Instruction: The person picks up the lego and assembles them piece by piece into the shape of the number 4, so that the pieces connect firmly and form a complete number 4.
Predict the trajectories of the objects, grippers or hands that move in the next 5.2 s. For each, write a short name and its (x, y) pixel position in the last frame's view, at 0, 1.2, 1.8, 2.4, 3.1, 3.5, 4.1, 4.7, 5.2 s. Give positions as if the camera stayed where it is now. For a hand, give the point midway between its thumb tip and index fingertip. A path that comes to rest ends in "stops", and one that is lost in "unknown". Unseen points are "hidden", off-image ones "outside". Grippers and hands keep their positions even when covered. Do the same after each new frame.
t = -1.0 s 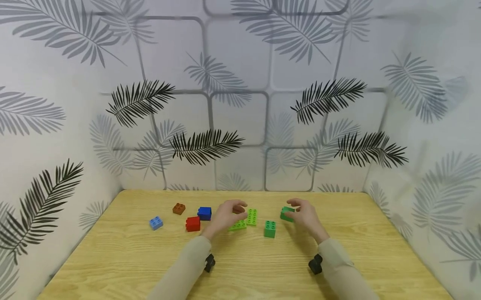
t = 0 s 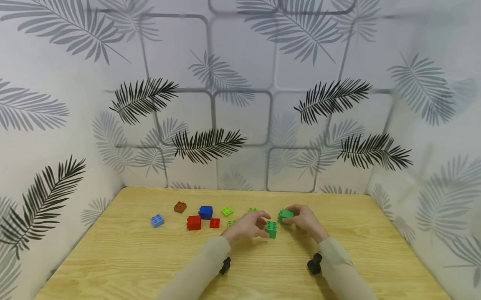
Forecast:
dark green square brick: (271, 229) (261, 222) (260, 215) (267, 219) stops
dark green square brick: (286, 216) (275, 223) (271, 227) (267, 231) stops
left hand: (269, 221) (262, 219) (262, 211) (269, 214) (269, 217) (269, 217) (268, 218) (254, 208) (257, 210)
right hand: (282, 210) (275, 218) (270, 222) (266, 224) (266, 222) (270, 212) (265, 213) stops

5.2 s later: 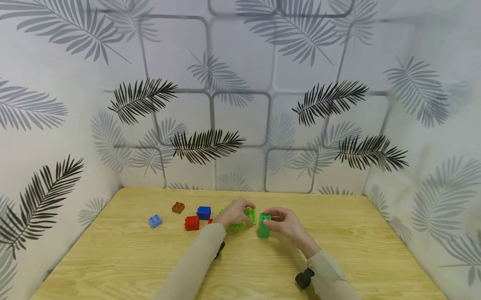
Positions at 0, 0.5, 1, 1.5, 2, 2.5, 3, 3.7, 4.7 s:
long lime green plate: (251, 216) (251, 213) (247, 208) (245, 206) (245, 208) (253, 210) (257, 213) stops

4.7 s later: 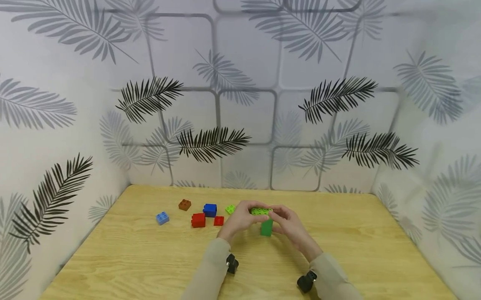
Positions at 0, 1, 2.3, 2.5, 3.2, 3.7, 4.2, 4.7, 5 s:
long lime green plate: hidden hidden (243, 222) (243, 224) (243, 213) (242, 205) (248, 210) (251, 209) (252, 208)
left hand: (269, 207) (266, 208) (243, 220) (242, 221) (247, 208) (248, 200) (256, 206) (261, 204) (261, 203)

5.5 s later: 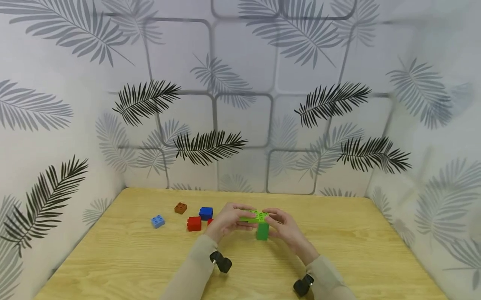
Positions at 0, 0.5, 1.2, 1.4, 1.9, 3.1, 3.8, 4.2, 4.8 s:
small flat red plate: (210, 223) (210, 223) (210, 223) (210, 223) (210, 223) (216, 219) (228, 215) (234, 216) (242, 220)
left hand: (256, 206) (256, 207) (245, 207) (239, 206) (223, 211) (224, 214) (237, 208) (244, 210) (247, 211)

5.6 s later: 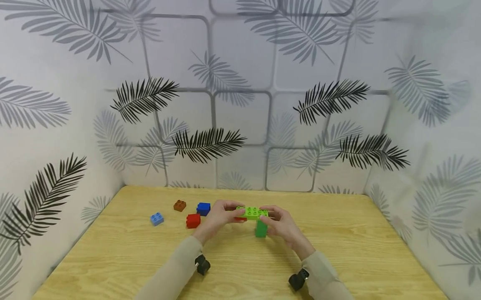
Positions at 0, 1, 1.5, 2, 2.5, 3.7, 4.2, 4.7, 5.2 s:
small square lime green plate: (227, 210) (227, 210) (227, 209) (230, 219) (227, 221) (227, 200) (236, 197) (246, 200) (258, 205)
left hand: (246, 203) (235, 199) (231, 204) (234, 213) (232, 219) (233, 195) (241, 192) (250, 195) (259, 201)

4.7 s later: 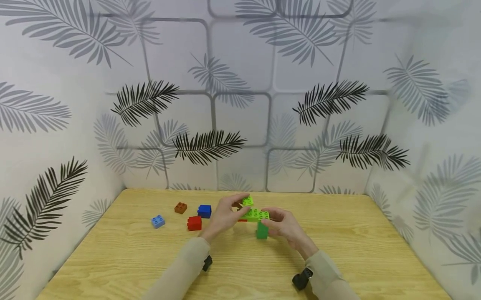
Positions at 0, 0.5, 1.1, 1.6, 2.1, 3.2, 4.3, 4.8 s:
small square lime green plate: (247, 202) (259, 206) (264, 213) stops
left hand: (251, 197) (260, 202) (265, 210) (264, 210) (264, 210) (260, 208) (218, 193) (213, 200)

